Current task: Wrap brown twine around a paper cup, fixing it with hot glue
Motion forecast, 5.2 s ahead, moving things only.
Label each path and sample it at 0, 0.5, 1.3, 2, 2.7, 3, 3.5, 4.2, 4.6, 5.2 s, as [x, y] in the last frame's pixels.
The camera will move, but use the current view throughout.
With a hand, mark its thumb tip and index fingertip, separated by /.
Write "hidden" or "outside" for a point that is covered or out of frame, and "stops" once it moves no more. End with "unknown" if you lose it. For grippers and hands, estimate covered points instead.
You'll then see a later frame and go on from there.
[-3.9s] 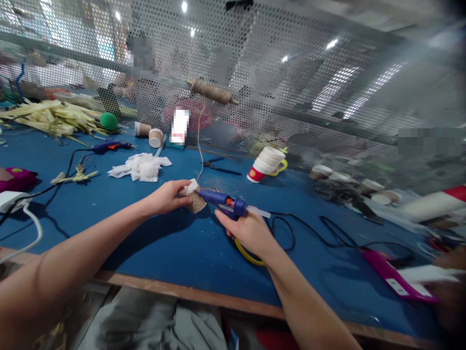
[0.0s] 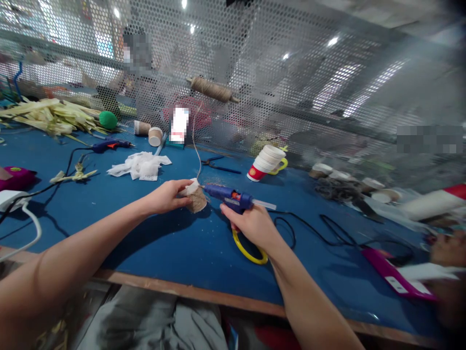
twine-wrapped paper cup: [196, 198] [196, 198] [196, 198] [195, 198] [195, 198] [196, 202] [196, 202] [199, 207] [201, 208] [203, 210]
blue hot glue gun: [232, 198] [232, 198] [231, 199] [251, 179] [243, 183] stops
brown twine strand: [195, 145] [195, 145] [195, 145] [195, 145] [195, 145] [195, 145] [204, 144] [208, 145] stops
left hand: [192, 201]/[200, 187] [193, 202]/[200, 188] [192, 202]/[200, 189] [191, 200]/[196, 183] [191, 200]/[196, 183] [191, 204]/[198, 187] [192, 206]/[200, 190] [197, 209]/[205, 196] [198, 209]/[205, 196] [199, 211]/[209, 191]
right hand: [223, 206]/[232, 223] [222, 208]/[232, 226] [221, 208]/[230, 226] [239, 179]/[242, 185] [224, 185]/[228, 187] [207, 198]/[208, 200] [211, 192]/[212, 196] [215, 192]/[217, 198] [217, 194]/[219, 201] [215, 196]/[219, 202]

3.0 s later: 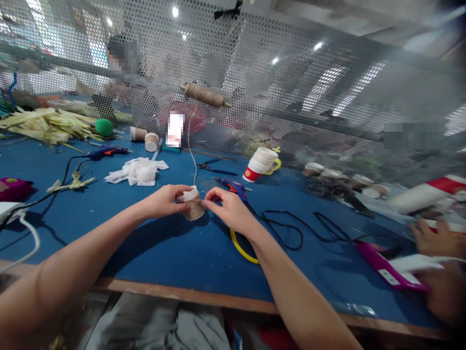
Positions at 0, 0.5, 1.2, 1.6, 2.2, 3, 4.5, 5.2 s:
twine-wrapped paper cup: [193, 205] [193, 206] [197, 210] [198, 211] [200, 213] [195, 214] [199, 214] [198, 204]
brown twine strand: [190, 149] [199, 150] [202, 150] [200, 150] [203, 150] [202, 150] [196, 138] [188, 147]
left hand: [189, 208]/[195, 191] [189, 210]/[196, 193] [194, 213]/[201, 199] [195, 212]/[201, 199] [196, 214]/[205, 194] [196, 213]/[196, 207] [195, 210]/[194, 209] [194, 202]/[191, 203]
right hand: [204, 201]/[205, 203] [208, 195]/[209, 199] [212, 195]/[213, 201] [213, 197]/[215, 204] [211, 199]/[215, 205] [197, 200]/[194, 201] [185, 178]/[178, 180] [237, 193]/[236, 193]

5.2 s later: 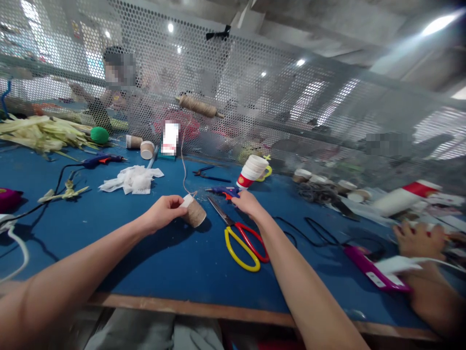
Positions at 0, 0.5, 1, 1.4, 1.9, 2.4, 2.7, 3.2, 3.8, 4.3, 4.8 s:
blue hot glue gun: [230, 193] [230, 198] [223, 205] [222, 206] [222, 210] [222, 211] [222, 212] [224, 210] [223, 210] [223, 209] [227, 205]
left hand: [190, 210]/[187, 211] [188, 208]/[184, 210] [189, 207]/[186, 210] [188, 208]/[190, 203] [188, 209]/[192, 200] stops
right hand: [231, 200]/[231, 200] [222, 209]/[220, 211] [217, 216]/[223, 226] [218, 216]/[225, 231] [218, 218]/[226, 231] [217, 220]/[224, 232] [217, 221]/[225, 232] [219, 219]/[226, 232] [218, 221]/[223, 233] [218, 220]/[225, 232] [222, 214]/[224, 224]

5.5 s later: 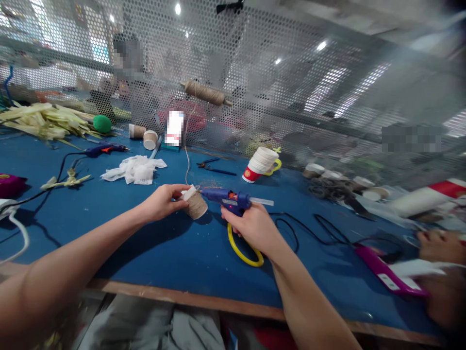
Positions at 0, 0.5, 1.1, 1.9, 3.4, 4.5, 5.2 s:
blue hot glue gun: [231, 198] [228, 200] [227, 201] [223, 205] [231, 199] [226, 204] [232, 198]

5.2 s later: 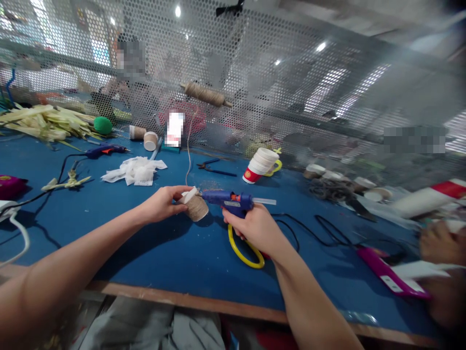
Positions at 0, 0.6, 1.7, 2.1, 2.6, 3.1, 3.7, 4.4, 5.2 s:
twine-wrapped paper cup: [196, 205] [195, 205] [196, 206] [197, 207] [202, 211] [202, 209] [204, 209] [205, 208] [199, 211]
blue hot glue gun: [232, 199] [232, 199] [234, 184] [236, 193] stops
left hand: [187, 208]/[195, 190] [187, 207]/[195, 190] [186, 209]/[194, 192] [187, 210]/[197, 193] [192, 213]/[203, 197] [194, 211]/[203, 196] [194, 211]/[204, 194] [194, 209]/[198, 205] [199, 215]/[197, 212]
right hand: [225, 211]/[228, 221] [224, 208]/[227, 217] [232, 183]/[235, 193] [211, 181]/[210, 197] [212, 183]/[211, 185] [216, 183]/[217, 186] [209, 186]/[211, 190] [210, 185]/[210, 192] [204, 192]/[204, 195]

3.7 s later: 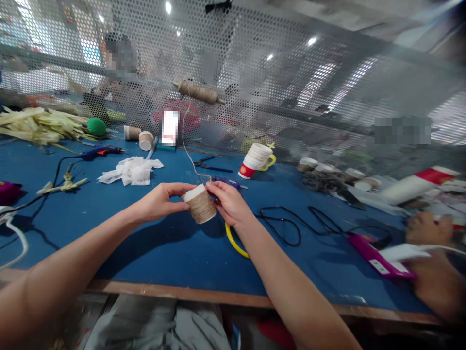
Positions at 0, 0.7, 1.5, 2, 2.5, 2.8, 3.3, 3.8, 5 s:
twine-wrapped paper cup: [201, 205] [202, 204] [196, 207] [196, 209] [196, 208] [196, 208] [203, 212] [203, 211] [219, 251]
left hand: [191, 208]/[201, 190] [191, 205]/[195, 202] [196, 211]/[194, 208] [195, 210]/[190, 210] [195, 209]/[193, 210] [192, 205]/[190, 212] [193, 212]/[192, 217] [194, 214]/[192, 219] [205, 247]/[206, 254]
right hand: [206, 183]/[207, 187] [206, 182]/[207, 188] [200, 189]/[200, 192] [198, 190]/[198, 193] [198, 190]/[199, 194] [197, 191]/[198, 195] [197, 186]/[190, 191] [197, 180]/[197, 183] [186, 209]/[184, 214]

